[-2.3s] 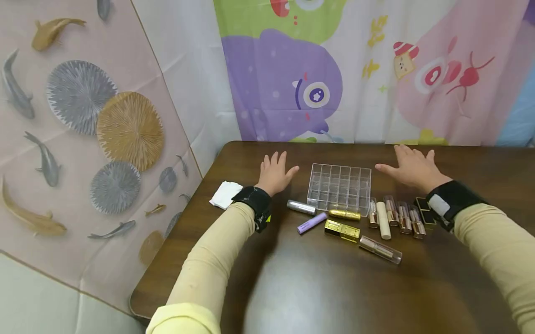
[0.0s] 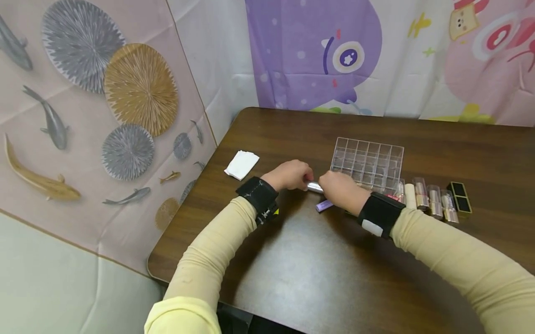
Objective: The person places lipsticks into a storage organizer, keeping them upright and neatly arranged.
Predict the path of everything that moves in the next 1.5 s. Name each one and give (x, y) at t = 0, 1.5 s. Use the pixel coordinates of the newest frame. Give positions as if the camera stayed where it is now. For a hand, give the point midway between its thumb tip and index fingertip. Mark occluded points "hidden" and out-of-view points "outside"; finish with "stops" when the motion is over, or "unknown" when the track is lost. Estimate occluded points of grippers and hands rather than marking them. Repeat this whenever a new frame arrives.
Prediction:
silver lipstick tube: (315, 187) (342, 162)
left hand: (302, 185) (325, 165)
right hand: (321, 188) (346, 166)

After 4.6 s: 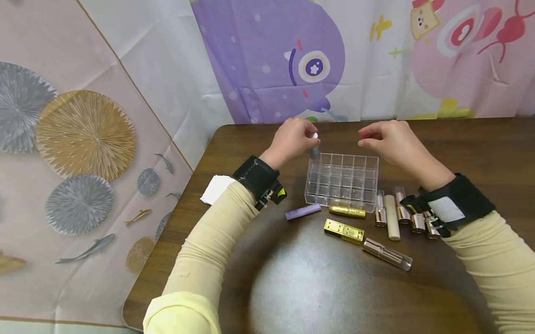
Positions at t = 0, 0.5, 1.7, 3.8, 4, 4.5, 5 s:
rose-gold lipstick with clear cap: (388, 254) (388, 254) (388, 254) (388, 244) (389, 233) (384, 202) (380, 177)
left hand: (313, 139) (314, 142) (314, 140) (286, 177) (289, 178) stops
right hand: (351, 141) (353, 142) (369, 140) (390, 249) (390, 240) (390, 211) (386, 180)

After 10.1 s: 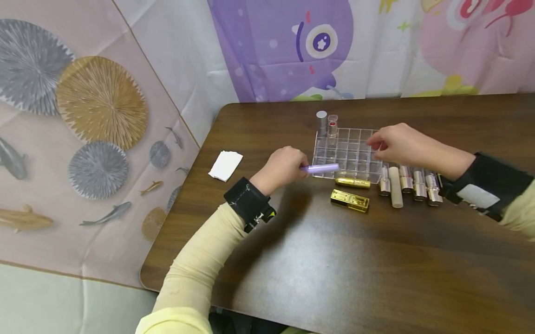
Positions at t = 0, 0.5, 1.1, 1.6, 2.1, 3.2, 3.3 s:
lavender lipstick tube: (320, 169) (353, 157) (365, 146) (365, 117) (347, 122) (342, 132) (342, 132)
left hand: (300, 173) (326, 160) (329, 159) (312, 166) (307, 168) (319, 185) unknown
right hand: (361, 151) (361, 158) (368, 144) (361, 113) (342, 116) (352, 114) unknown

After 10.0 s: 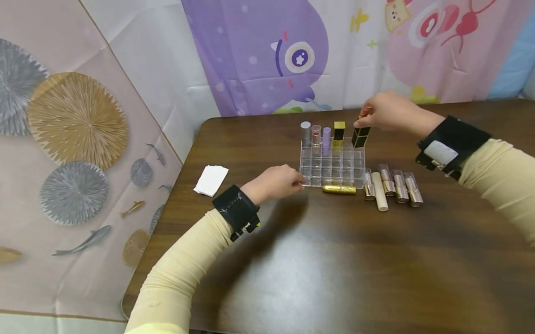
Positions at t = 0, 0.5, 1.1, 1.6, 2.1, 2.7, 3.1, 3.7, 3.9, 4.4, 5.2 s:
square black lipstick with gold trim: (362, 131) (353, 132) (351, 132) stops
rose-gold lipstick with clear cap: (413, 189) (413, 189) (413, 189) (413, 189) (413, 189) (413, 189) (413, 189) (413, 189) (413, 189) (417, 192) (380, 143)
right hand: (350, 125) (341, 127) (341, 127) (344, 131) (342, 132) (342, 133) (368, 119) (395, 173) (395, 174) (397, 176) (371, 135)

